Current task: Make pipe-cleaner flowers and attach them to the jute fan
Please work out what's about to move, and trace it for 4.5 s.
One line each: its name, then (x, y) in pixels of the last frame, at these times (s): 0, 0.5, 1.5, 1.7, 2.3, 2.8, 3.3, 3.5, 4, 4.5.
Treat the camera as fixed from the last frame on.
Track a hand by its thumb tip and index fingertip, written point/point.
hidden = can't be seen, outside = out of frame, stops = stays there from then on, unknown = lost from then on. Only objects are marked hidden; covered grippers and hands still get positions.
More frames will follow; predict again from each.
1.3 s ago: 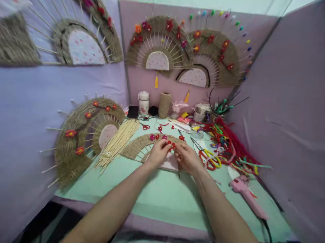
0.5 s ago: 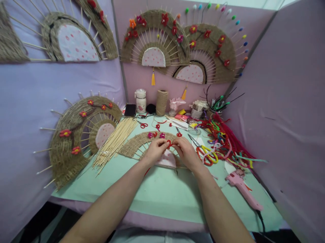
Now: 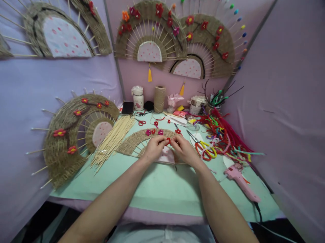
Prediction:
red pipe cleaner with petal loops: (168, 141) (170, 143) (169, 140) (169, 139) (167, 139) (169, 140) (163, 154) stops

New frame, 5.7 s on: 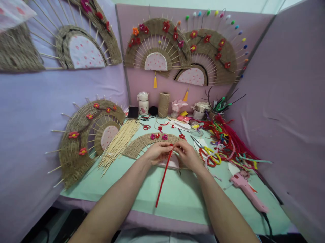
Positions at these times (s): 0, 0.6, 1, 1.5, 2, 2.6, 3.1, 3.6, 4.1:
red pipe cleaner with petal loops: (168, 162) (178, 156) (177, 160) (174, 162) (172, 146) stops
right hand: (174, 148)/(173, 149) (177, 143)/(176, 145) (175, 145)/(175, 145) (174, 146)/(175, 148) (180, 141)/(177, 144) (176, 145)/(175, 146) (176, 145)/(175, 147) (180, 140)/(176, 141) (177, 144)/(176, 148)

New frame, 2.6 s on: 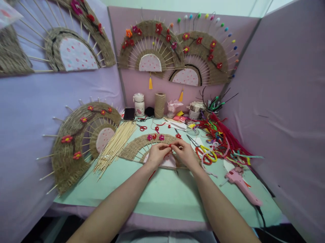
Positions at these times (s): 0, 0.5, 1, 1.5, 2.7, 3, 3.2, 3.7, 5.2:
left hand: (173, 149)/(172, 147) (173, 149)/(172, 147) (170, 145)/(168, 144) (172, 147)/(171, 146) (167, 145)/(167, 143) (169, 147)/(167, 146) (169, 147)/(168, 147) (171, 149)/(170, 150) (169, 150)/(173, 149)
right hand: (173, 146)/(171, 147) (172, 145)/(172, 147) (176, 141)/(173, 141) (173, 145)/(173, 148) (171, 148)/(171, 151) (172, 147)/(171, 149) (173, 146)/(171, 147) (174, 144)/(172, 143) (174, 146)/(173, 140)

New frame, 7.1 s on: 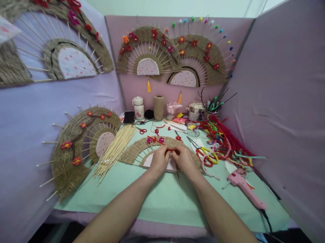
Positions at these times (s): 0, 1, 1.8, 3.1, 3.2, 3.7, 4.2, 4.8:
left hand: (170, 152)/(172, 153) (167, 148)/(168, 147) (167, 148)/(169, 148) (165, 148)/(169, 148) (166, 149)/(170, 150) (167, 149)/(170, 149) stops
right hand: (175, 152)/(171, 154) (174, 146)/(171, 146) (170, 149)/(170, 150) (172, 147)/(171, 149) (171, 148)/(171, 149) (171, 149)/(171, 151) (172, 147)/(170, 147) (171, 146)/(171, 149)

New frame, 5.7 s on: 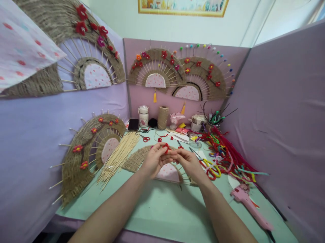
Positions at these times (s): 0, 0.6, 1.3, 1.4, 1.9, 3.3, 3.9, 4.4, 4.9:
red pipe cleaner with petal loops: (167, 147) (164, 153) (166, 159) (166, 161) (168, 163) (170, 158) (169, 157) (168, 156) (172, 159)
left hand: (167, 148)/(166, 147) (165, 152)/(163, 152) (167, 158)/(165, 156) (168, 159)/(166, 157) (169, 165)/(170, 160) (170, 160)/(170, 156) (168, 157)/(168, 155) (168, 158)/(167, 155) (170, 161)/(168, 159)
right hand: (175, 153)/(171, 154) (170, 155)/(168, 155) (171, 158)/(169, 158) (171, 158)/(170, 160) (169, 159)/(170, 164) (172, 155)/(171, 157) (173, 155)/(172, 157) (170, 159)/(169, 161) (175, 155)/(171, 156)

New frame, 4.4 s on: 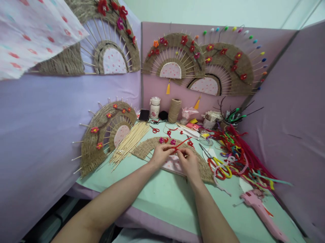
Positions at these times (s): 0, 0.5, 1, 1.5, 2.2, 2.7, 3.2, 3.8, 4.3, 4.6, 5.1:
right hand: (179, 151)/(177, 152) (185, 148)/(180, 148) (182, 150)/(180, 149) (180, 152)/(181, 152) (178, 150)/(178, 154) (179, 152)/(179, 153) (177, 151)/(179, 149) (180, 151)/(179, 155) (185, 149)/(182, 143) (181, 150)/(180, 152) (180, 150)/(180, 152)

